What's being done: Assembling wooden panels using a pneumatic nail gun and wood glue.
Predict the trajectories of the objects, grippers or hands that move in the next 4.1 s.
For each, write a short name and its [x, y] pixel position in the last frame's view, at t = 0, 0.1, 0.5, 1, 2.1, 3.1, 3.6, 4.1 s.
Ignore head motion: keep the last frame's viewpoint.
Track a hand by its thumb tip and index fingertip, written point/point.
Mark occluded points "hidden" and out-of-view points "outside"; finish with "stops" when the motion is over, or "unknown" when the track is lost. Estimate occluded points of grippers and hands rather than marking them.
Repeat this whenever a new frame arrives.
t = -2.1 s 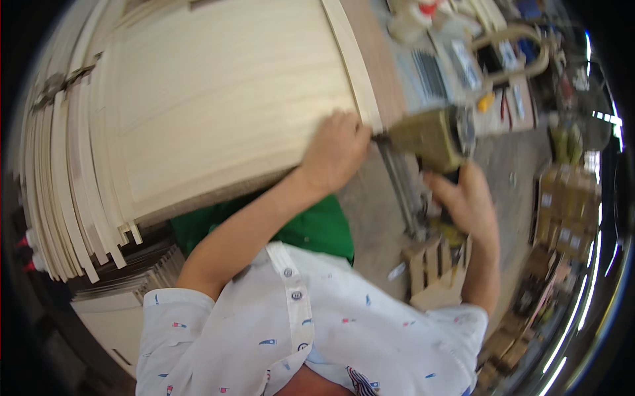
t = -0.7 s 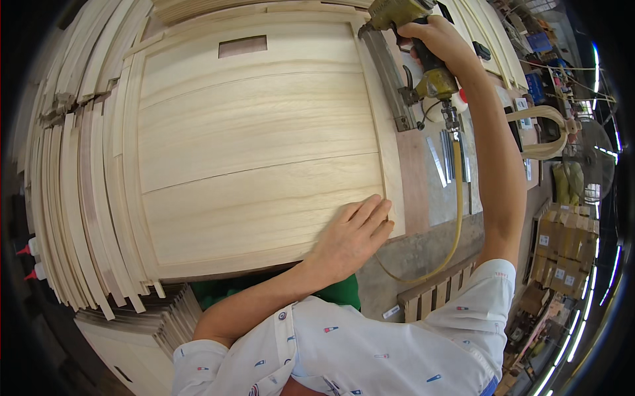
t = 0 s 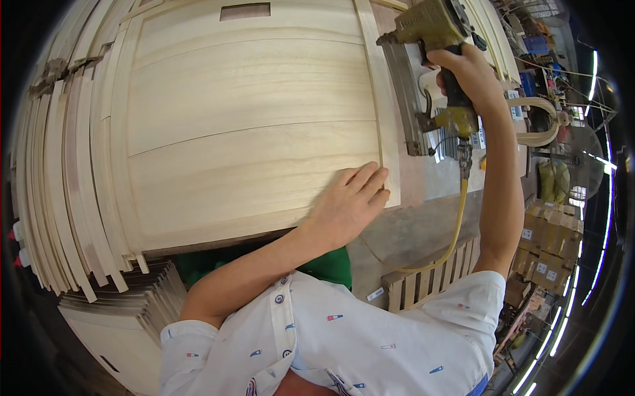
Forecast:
olive pneumatic nail gun: [432, 64] [433, 72] [433, 88] [436, 139] [464, 176] [451, 157] stops
framed wooden panel with handle slot: [253, 111] [253, 111] [253, 111] [253, 111] [253, 111] [251, 110] [252, 109] [224, 127]
left hand: [372, 207]/[383, 191] [372, 207]/[382, 191] [371, 207]/[383, 191] [370, 206]/[385, 191] [314, 218]/[322, 201] [211, 238]/[208, 222] [191, 252]/[183, 229] [133, 187]/[126, 173]
right hand: [433, 53]/[433, 64] [434, 66]/[434, 75] [434, 78]/[434, 85] [438, 135]/[439, 138] [472, 175]/[470, 173] [408, 170]/[412, 155] [401, 165]/[400, 146] [402, 155]/[403, 142]

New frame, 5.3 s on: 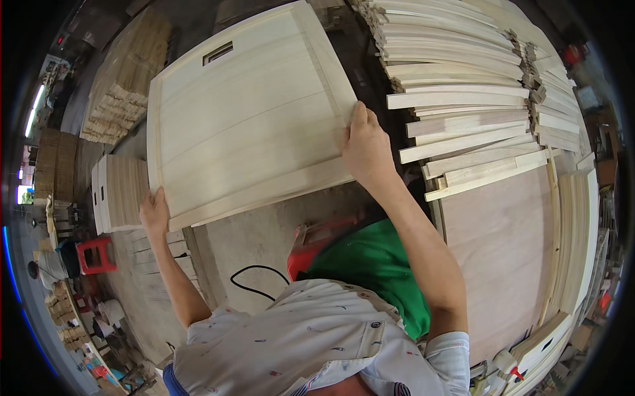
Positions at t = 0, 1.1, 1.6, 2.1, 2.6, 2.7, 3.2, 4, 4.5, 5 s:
framed wooden panel with handle slot: [246, 117] [272, 104] stops
wooden board with rectangular slot: [544, 345] [544, 345] [539, 349] [556, 348] [538, 240] [544, 238] [540, 236] stops
plain pale wooden board: hidden hidden hidden hidden hidden hidden hidden [581, 241] [580, 247] [551, 257]
pale wooden board with brown streak: hidden hidden hidden hidden hidden hidden hidden [583, 238] [579, 245] [514, 254]
left hand: [162, 189]/[149, 192] [476, 263]/[485, 263] [467, 260]/[476, 261] [478, 261]/[490, 260] [518, 219]/[529, 216] [524, 213]/[534, 210] [526, 197]/[530, 193] [585, 172]/[577, 159] [588, 160]/[582, 141] [498, 185]/[503, 167]
right hand: [346, 127]/[359, 108] [556, 314]/[560, 317] [543, 335]/[541, 344] [585, 308]/[590, 306] [524, 275]/[536, 265] [525, 271]/[537, 260] [526, 260]/[539, 254] [573, 305]/[572, 309] [575, 320]/[576, 319] [492, 343]/[495, 343]

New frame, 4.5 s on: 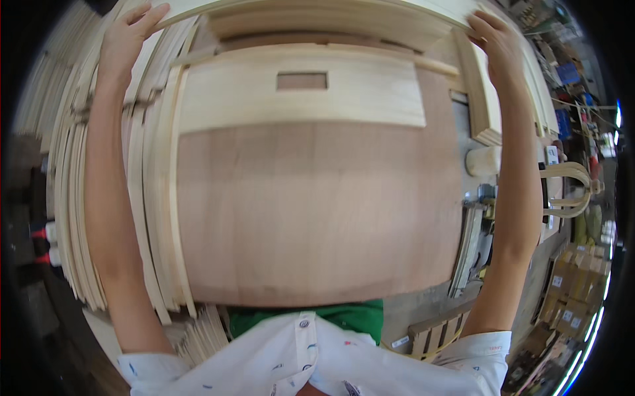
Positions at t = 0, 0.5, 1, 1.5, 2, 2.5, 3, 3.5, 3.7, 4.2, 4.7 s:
plain pale wooden board: [317, 3] [300, 103] [287, 223] [259, 212] stops
pale wooden board with brown streak: [317, 1] [288, 173] [293, 164] [294, 246] [297, 251] [307, 253] [312, 232] [307, 274] [298, 292] [279, 230] [291, 224]
left hand: [162, 6]/[154, 9] [186, 205]/[171, 184] [189, 187]/[178, 171] [207, 285]/[191, 270] [211, 288]/[198, 272] [261, 250]/[237, 218] [286, 316]/[281, 315] [225, 286]/[217, 272] [199, 290]/[198, 284] [247, 268]/[246, 255] [262, 270]/[272, 259]
right hand: [474, 15]/[472, 11] [438, 197]/[444, 183] [431, 176]/[436, 162] [435, 253]/[442, 239] [433, 258]/[439, 245] [436, 259]/[441, 242] [436, 260]/[442, 243] [444, 259]/[453, 242] [473, 236]/[480, 219] [368, 262]/[362, 241] [389, 254]/[385, 230]

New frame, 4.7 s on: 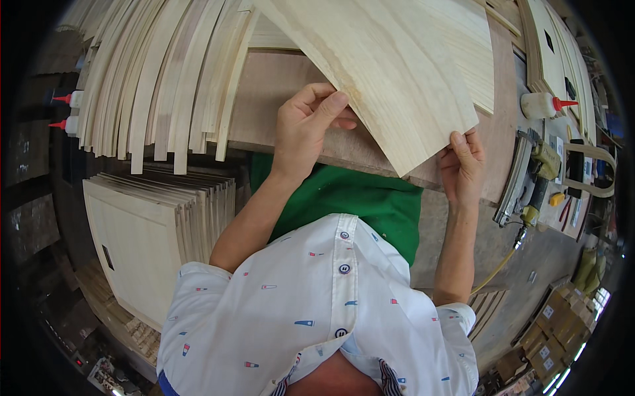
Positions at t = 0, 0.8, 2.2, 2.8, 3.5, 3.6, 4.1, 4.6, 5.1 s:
pale wooden board with brown streak: [377, 64] [388, 63] [424, 77] [379, 98] [350, 110] [351, 109] [378, 117] [297, 99] [297, 99]
left hand: [338, 94]/[349, 91] [348, 101]/[354, 98] [309, 115]/[307, 89] [303, 127]/[307, 103] [320, 157]/[323, 133] [320, 155]/[323, 131] [302, 148]/[313, 125] [297, 151]/[304, 127] [331, 140]/[340, 108]
right hand: [458, 134]/[454, 115] [460, 141]/[464, 119] [490, 148]/[486, 132] [510, 152]/[504, 140] [502, 138]/[498, 131] [499, 138]/[497, 130] [478, 147]/[487, 138] [538, 131]/[551, 131] [538, 101]/[547, 99]

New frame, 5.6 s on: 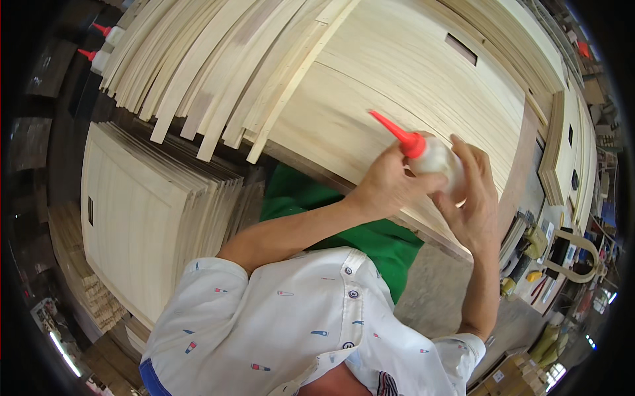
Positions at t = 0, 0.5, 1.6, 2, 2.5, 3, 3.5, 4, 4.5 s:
glue bottle with red nozzle: [435, 163] [436, 113] [347, 87] [341, 84] [375, 52] [401, 13] outside outside outside
left hand: [445, 187]/[444, 147] [420, 161]/[402, 104] [364, 190]/[372, 166] [363, 191]/[372, 166] [361, 195]/[369, 168] [360, 192]/[368, 168] [356, 201]/[366, 173] [356, 198]/[365, 175] [353, 201]/[362, 177]
right hand: [437, 196]/[449, 142] [463, 136]/[444, 105] [346, 100]/[352, 74] [341, 93]/[346, 72] [371, 53]/[374, 40] [398, 10]/[401, 2] outside outside outside

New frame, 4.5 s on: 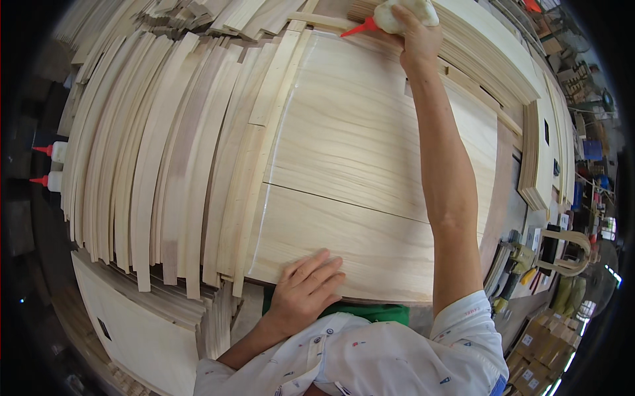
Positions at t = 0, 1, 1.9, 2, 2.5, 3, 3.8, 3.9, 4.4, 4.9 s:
glue bottle with red nozzle: [404, 13] [520, 105] [534, 134] [533, 138] [533, 167] [529, 208] [512, 269] [510, 278] [508, 292] [353, 268]
left hand: [338, 299]/[340, 279] [324, 296]/[327, 275] [321, 293]/[323, 271] [321, 292]/[325, 271] [321, 287]/[327, 268] [319, 282]/[328, 262] [319, 277]/[331, 259] [319, 276]/[332, 258] [282, 224]/[297, 195] [267, 204]/[281, 155]
right hand: [396, 7]/outside [517, 98]/[524, 94] [533, 128]/[535, 126] [534, 133]/[535, 130] [533, 163]/[534, 158] [531, 207]/[532, 196] [515, 270]/[518, 256] [512, 280]/[516, 266] [510, 300]/[515, 276] [347, 285]/[348, 243]

